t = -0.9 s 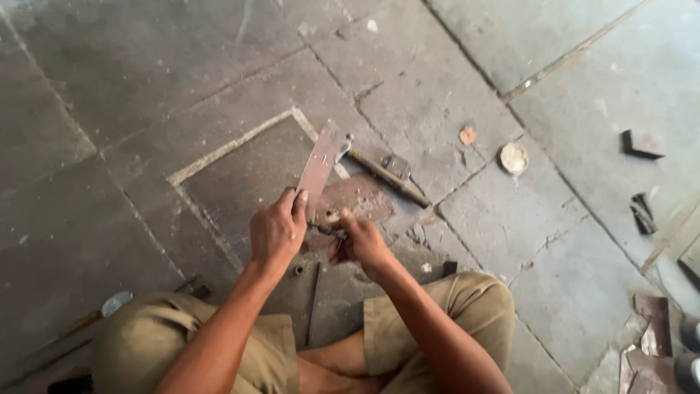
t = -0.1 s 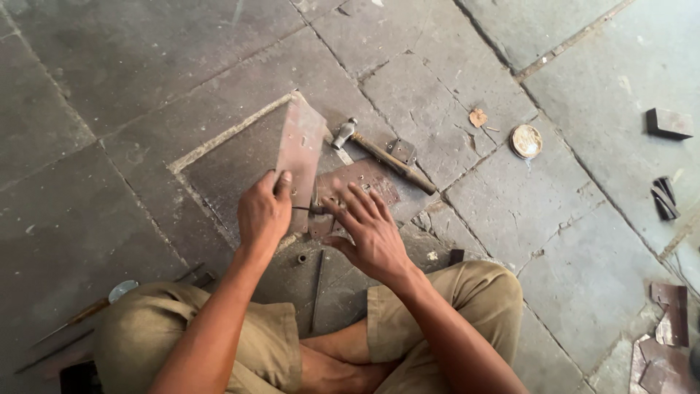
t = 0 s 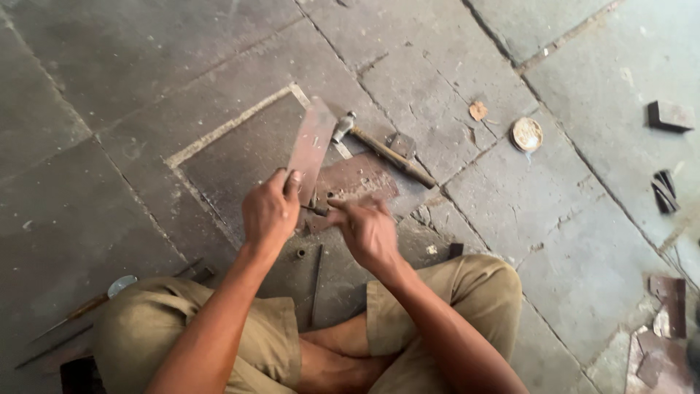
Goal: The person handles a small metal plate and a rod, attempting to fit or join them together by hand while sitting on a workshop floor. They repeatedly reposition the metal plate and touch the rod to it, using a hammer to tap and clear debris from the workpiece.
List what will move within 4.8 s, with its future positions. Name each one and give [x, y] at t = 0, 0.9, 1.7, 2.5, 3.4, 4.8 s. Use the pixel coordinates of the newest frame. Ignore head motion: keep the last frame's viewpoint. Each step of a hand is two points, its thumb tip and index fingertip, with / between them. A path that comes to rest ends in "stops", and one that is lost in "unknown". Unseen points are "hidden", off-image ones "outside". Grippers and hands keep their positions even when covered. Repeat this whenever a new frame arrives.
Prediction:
rusty drilled metal plate: [310, 156] [311, 162] [308, 167] [312, 195] [339, 206] [340, 208]
T-handle tap wrench: [319, 210] [321, 212] [322, 214] [323, 235] hidden hidden
left hand: [297, 176]/[293, 187] [295, 184]/[290, 189] [295, 181]/[291, 195] [289, 167]/[277, 158] [355, 246]/[349, 188] [352, 249]/[340, 182]
right hand: [330, 216]/[331, 195] [338, 202]/[328, 202] [334, 244]/[334, 210] [328, 229]/[314, 234] [364, 213]/[366, 194] [355, 226]/[352, 200]

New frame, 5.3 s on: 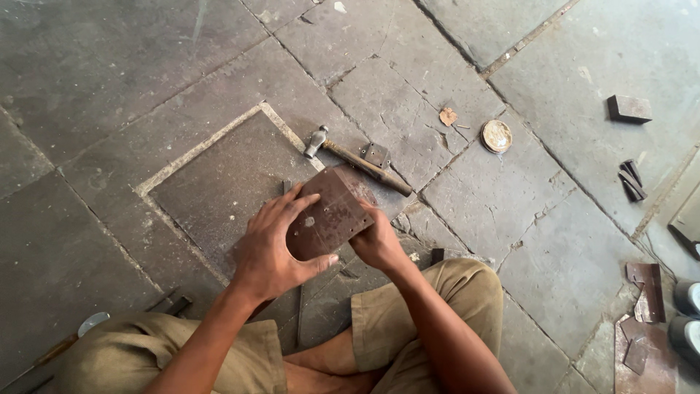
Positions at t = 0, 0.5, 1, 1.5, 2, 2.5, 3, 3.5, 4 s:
rusty drilled metal plate: [317, 221] [251, 226] [219, 241] [274, 222] [274, 235] [265, 220] [256, 230] [256, 212] [256, 208]
T-handle tap wrench: hidden [322, 220] [338, 211] [308, 193] [269, 205] [266, 200] [261, 198] [255, 195] [269, 189]
left hand: [334, 263]/[313, 195] [243, 192]/[221, 185] [193, 210]/[186, 197] [251, 194]/[245, 190] [257, 204]/[258, 193] [256, 195]/[245, 178] [246, 186]/[245, 178] [240, 188]/[237, 177] [236, 187]/[230, 178]
right hand: [335, 229]/[332, 216] [331, 231]/[335, 206] [329, 215]/[333, 208] [323, 210]/[314, 190] [282, 225]/[263, 200] [265, 206]/[256, 189] [253, 214]/[245, 195] [280, 216]/[272, 181] [285, 223]/[297, 165]

